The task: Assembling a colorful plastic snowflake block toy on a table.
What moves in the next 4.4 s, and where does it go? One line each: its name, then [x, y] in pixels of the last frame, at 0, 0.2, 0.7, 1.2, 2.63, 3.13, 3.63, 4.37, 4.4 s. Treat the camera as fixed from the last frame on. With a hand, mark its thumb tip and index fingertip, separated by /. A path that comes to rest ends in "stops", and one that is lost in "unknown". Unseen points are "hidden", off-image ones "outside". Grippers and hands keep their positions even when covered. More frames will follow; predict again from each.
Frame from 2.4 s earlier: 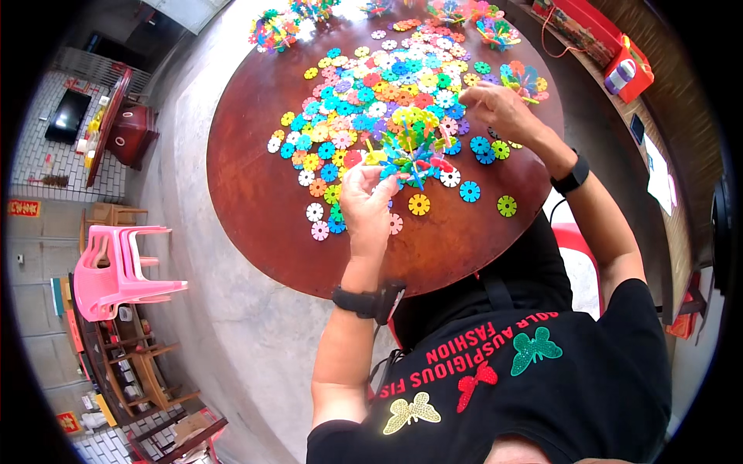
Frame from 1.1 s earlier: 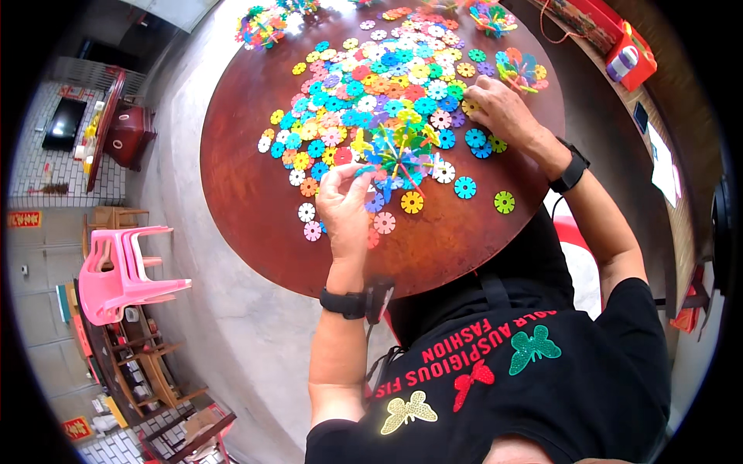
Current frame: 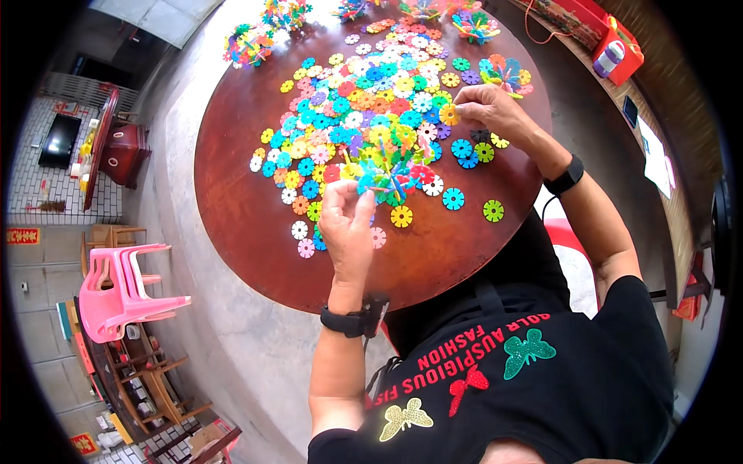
yellow-orange snowflake disc: [449, 115] [441, 123] [431, 139] [460, 118] hidden hidden hidden hidden hidden
dark purple snowflake disc: [442, 130] [442, 130] [442, 130] [442, 130] [442, 130] [432, 112] [427, 130] hidden hidden
left hand: [368, 192]/[358, 187] [373, 192]/[366, 184] [375, 194]/[375, 185] unknown
right hand: [456, 108]/[457, 114] [449, 114]/[450, 123] [439, 131]/[440, 127] [460, 111]/[461, 107] [456, 127]/[446, 110] [441, 108]/[435, 102] [439, 126]/[446, 113] [436, 92]/[433, 88] [435, 92]/[433, 88]

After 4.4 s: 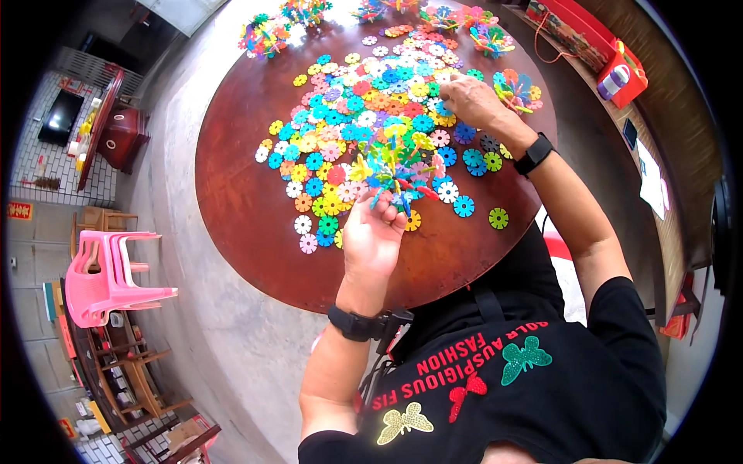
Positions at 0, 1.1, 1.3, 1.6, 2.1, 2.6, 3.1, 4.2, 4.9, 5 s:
white snowflake disc: hidden hidden hidden hidden [446, 121] [423, 188] [423, 188] [423, 182] [377, 192] [366, 187]
left hand: [362, 195]/[374, 195] [396, 201]/[400, 196] unknown
right hand: [445, 100]/[444, 96] [450, 120]/[445, 115] [455, 128]/[450, 122] [446, 132]/[448, 125] [448, 120]/[448, 114] [437, 186]/[437, 176] [435, 189]/[438, 181] [430, 188]/[433, 177] [441, 125]/[441, 116] [458, 109]/[457, 97]

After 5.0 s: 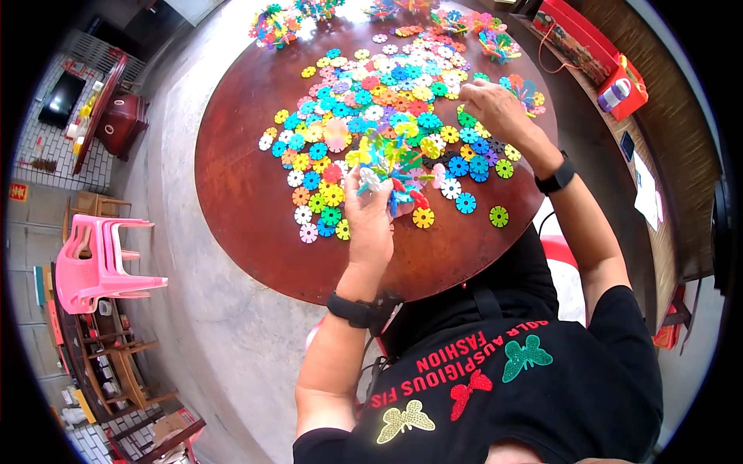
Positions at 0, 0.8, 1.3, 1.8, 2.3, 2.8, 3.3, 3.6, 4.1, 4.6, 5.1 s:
multicolored snowflake block ball: [391, 169] [392, 161] [394, 163] [401, 163] [400, 164] [399, 164] [399, 163] [399, 160] [401, 161] [407, 164] [406, 164]
white snowflake disc: [370, 180] [362, 172] [399, 166] [414, 165] [413, 166] [410, 165] [408, 166] [403, 169] [404, 174] stops
green snowflake disc: [467, 118] [464, 109] [432, 177] [434, 175] [434, 170] [433, 175] [431, 175] [430, 176] [423, 187] stops
left hand: [388, 182]/[372, 162] [381, 178]/[378, 162] [405, 184]/[377, 163] [406, 184]/[381, 165] [407, 183]/[380, 168] [403, 182]/[378, 167] [405, 181]/[379, 165] [407, 184]/[379, 169] [405, 185]/[382, 172] [403, 194]/[386, 183] [415, 198]/[419, 198]
right hand: [464, 110]/[463, 98] [469, 113]/[474, 105] [447, 181]/[446, 169] [446, 177]/[448, 167] [448, 174]/[450, 165] [448, 179]/[449, 168] [445, 177]/[444, 166] [441, 179]/[442, 169] [438, 191]/[438, 180] stops

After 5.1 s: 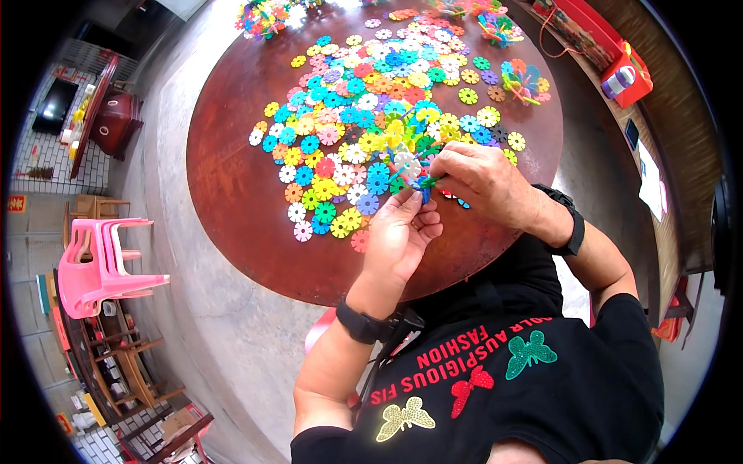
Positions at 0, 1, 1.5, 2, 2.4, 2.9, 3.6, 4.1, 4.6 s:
multicolored snowflake block ball: [404, 155] [411, 163] [409, 165] [397, 147] [385, 150] [381, 152] [378, 149] [375, 149] [404, 154]
white snowflake disc: [406, 166] [417, 176] [413, 177] hidden hidden hidden hidden hidden hidden
blue snowflake disc: hidden hidden hidden [485, 129] [485, 129] [485, 129] [472, 132] [434, 154] [430, 176]
left hand: [414, 191]/[418, 191] [425, 195]/[430, 202] [423, 194]/[429, 201] [403, 187]/[414, 195] [362, 185]/[377, 194] [347, 194]/[378, 192] [361, 187]/[394, 174] [361, 186]/[385, 181] [406, 191]/[399, 186]
right hand: [443, 186]/[441, 174] [451, 191]/[455, 183] [447, 195]/[451, 183] [478, 112]/[479, 106] [487, 101]/[487, 98] [473, 125]/[473, 113] [475, 136]/[478, 121] [448, 153]/[446, 138] [445, 168]/[445, 157]

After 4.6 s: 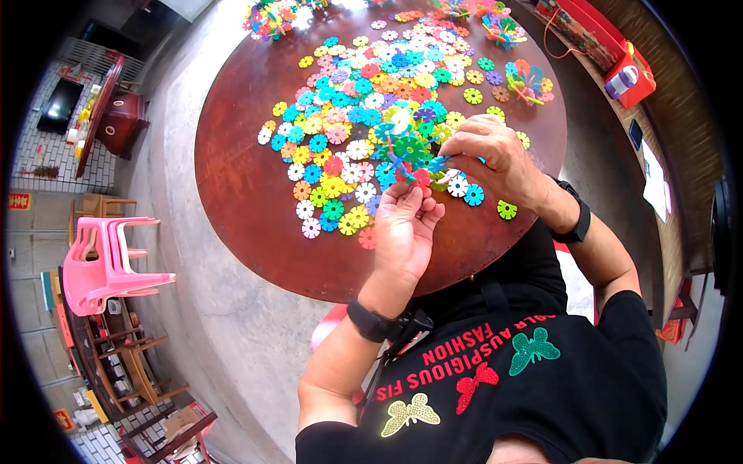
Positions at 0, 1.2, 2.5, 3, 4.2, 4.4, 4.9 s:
multicolored snowflake block ball: [411, 152] [425, 154] [417, 137] [411, 131] [400, 142] [402, 142] [407, 141]
blue snowflake disc: [437, 164] [414, 183] hidden hidden hidden hidden hidden
left hand: [413, 188]/[406, 184] [422, 183]/[431, 190] [363, 167]/[396, 176] [373, 169]/[395, 155] [368, 165]/[366, 152] [367, 166]/[366, 154] [368, 167]/[372, 155]
right hand: [450, 165]/[451, 154] [454, 184]/[458, 174] [476, 144]/[445, 97] [459, 120]/[444, 114] [449, 154]/[449, 149] [449, 152]/[453, 147] [457, 143]/[453, 134]

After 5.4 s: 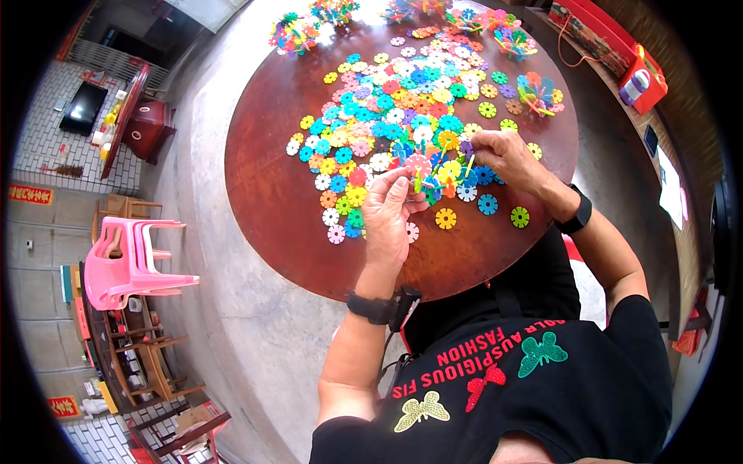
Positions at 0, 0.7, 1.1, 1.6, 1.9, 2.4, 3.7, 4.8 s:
multicolored snowflake block ball: [433, 161] [447, 161] [443, 163] [435, 160] [407, 154] [260, 116] [277, 74] [277, 74]
pile of loose snowflake discs: [394, 119] [394, 119] [394, 119] [394, 119] [394, 119] [394, 119] [394, 119] [404, 140]
left hand: [399, 179]/[406, 171] [424, 203]/[424, 193] [437, 200]/[393, 154] [434, 198]/[395, 149] [386, 191]/[368, 186] [264, 126]/[257, 136] [295, 141]/[276, 134] [391, 255]/[361, 196]
right hand: [476, 155]/[476, 148] [493, 169]/[466, 125] [477, 189]/[456, 121] [469, 186]/[452, 117] [471, 169]/[457, 96] [519, 184]/[508, 140] [528, 190]/[515, 153] [490, 206]/[489, 172]

